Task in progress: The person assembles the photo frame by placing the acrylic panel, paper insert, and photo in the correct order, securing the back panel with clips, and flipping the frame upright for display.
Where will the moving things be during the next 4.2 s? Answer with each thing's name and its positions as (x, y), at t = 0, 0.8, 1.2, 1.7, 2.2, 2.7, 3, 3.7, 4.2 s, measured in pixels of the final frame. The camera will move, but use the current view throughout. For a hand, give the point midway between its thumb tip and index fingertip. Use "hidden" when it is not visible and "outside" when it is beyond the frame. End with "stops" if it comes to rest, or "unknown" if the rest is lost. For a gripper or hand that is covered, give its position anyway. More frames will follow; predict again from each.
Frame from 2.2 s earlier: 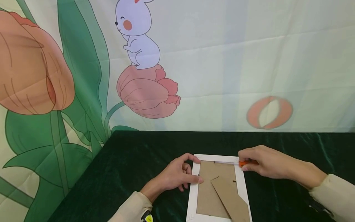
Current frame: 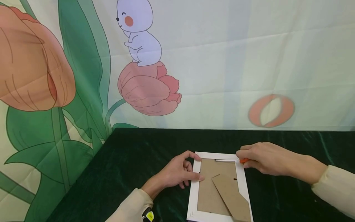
orange-handled screwdriver: (240, 161) (240, 158) (232, 157) (225, 163) (220, 162) stops
right hand: (238, 162) (237, 158) (229, 156) (222, 161) (217, 161) (215, 162) (215, 162) (217, 162) (218, 164)

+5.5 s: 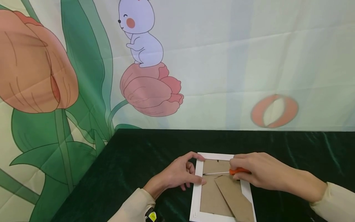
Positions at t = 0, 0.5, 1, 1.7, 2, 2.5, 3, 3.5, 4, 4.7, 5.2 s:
orange-handled screwdriver: (230, 172) (231, 174) (231, 174) (230, 173) (233, 167) (237, 172) (239, 183) (240, 191) (241, 195) (242, 196) (242, 199)
right hand: (230, 172) (230, 174) (231, 175) (230, 173) (231, 166) (234, 170) (236, 178) (239, 185) (240, 190) stops

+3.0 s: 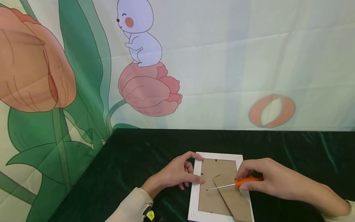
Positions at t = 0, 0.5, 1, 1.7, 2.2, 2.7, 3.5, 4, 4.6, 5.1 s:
orange-handled screwdriver: (236, 183) (238, 192) (238, 196) (240, 196) (239, 199) (240, 201) stops
right hand: (234, 179) (236, 186) (237, 191) (238, 191) (237, 193) (237, 196) (238, 197) stops

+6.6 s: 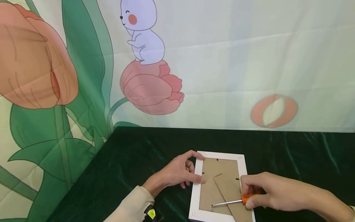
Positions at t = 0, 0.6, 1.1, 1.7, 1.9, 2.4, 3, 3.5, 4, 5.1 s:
orange-handled screwdriver: (242, 200) (243, 195) (248, 181) (255, 161) (258, 156) (258, 144) (249, 134) (251, 141) (252, 143) (252, 147)
right hand: (243, 195) (243, 189) (245, 177) (251, 159) (254, 155) (253, 144) (244, 134) (247, 139) (248, 142) (242, 145)

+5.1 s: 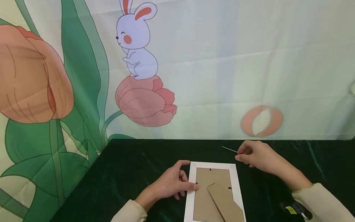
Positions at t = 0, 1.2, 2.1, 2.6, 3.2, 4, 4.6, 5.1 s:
white photo frame: (214, 195) (214, 189) (214, 189) (215, 188) (219, 187) (224, 185) (218, 184) (218, 183)
left hand: (193, 168) (193, 165) (192, 162) (193, 158) (199, 159) (208, 166) (208, 165) (201, 174)
right hand: (233, 153) (231, 173) (223, 178) (219, 181) (214, 174) (216, 165) (219, 163) (220, 161)

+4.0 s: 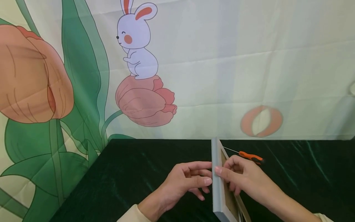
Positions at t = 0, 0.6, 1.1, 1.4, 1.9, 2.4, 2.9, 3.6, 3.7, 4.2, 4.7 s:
white photo frame: (224, 184) (218, 183) (218, 183) (219, 183) (222, 183) (223, 181) (224, 177) (223, 175) (223, 175) (222, 178) (220, 182)
left hand: (208, 166) (208, 164) (202, 174) (201, 178) (203, 181) (203, 180) (199, 170) (196, 161) (196, 161) (196, 163) (196, 166)
right hand: (216, 164) (219, 162) (220, 161) (221, 156) (221, 160) (228, 157) (232, 152) (236, 155) (237, 157) (237, 163) (235, 169)

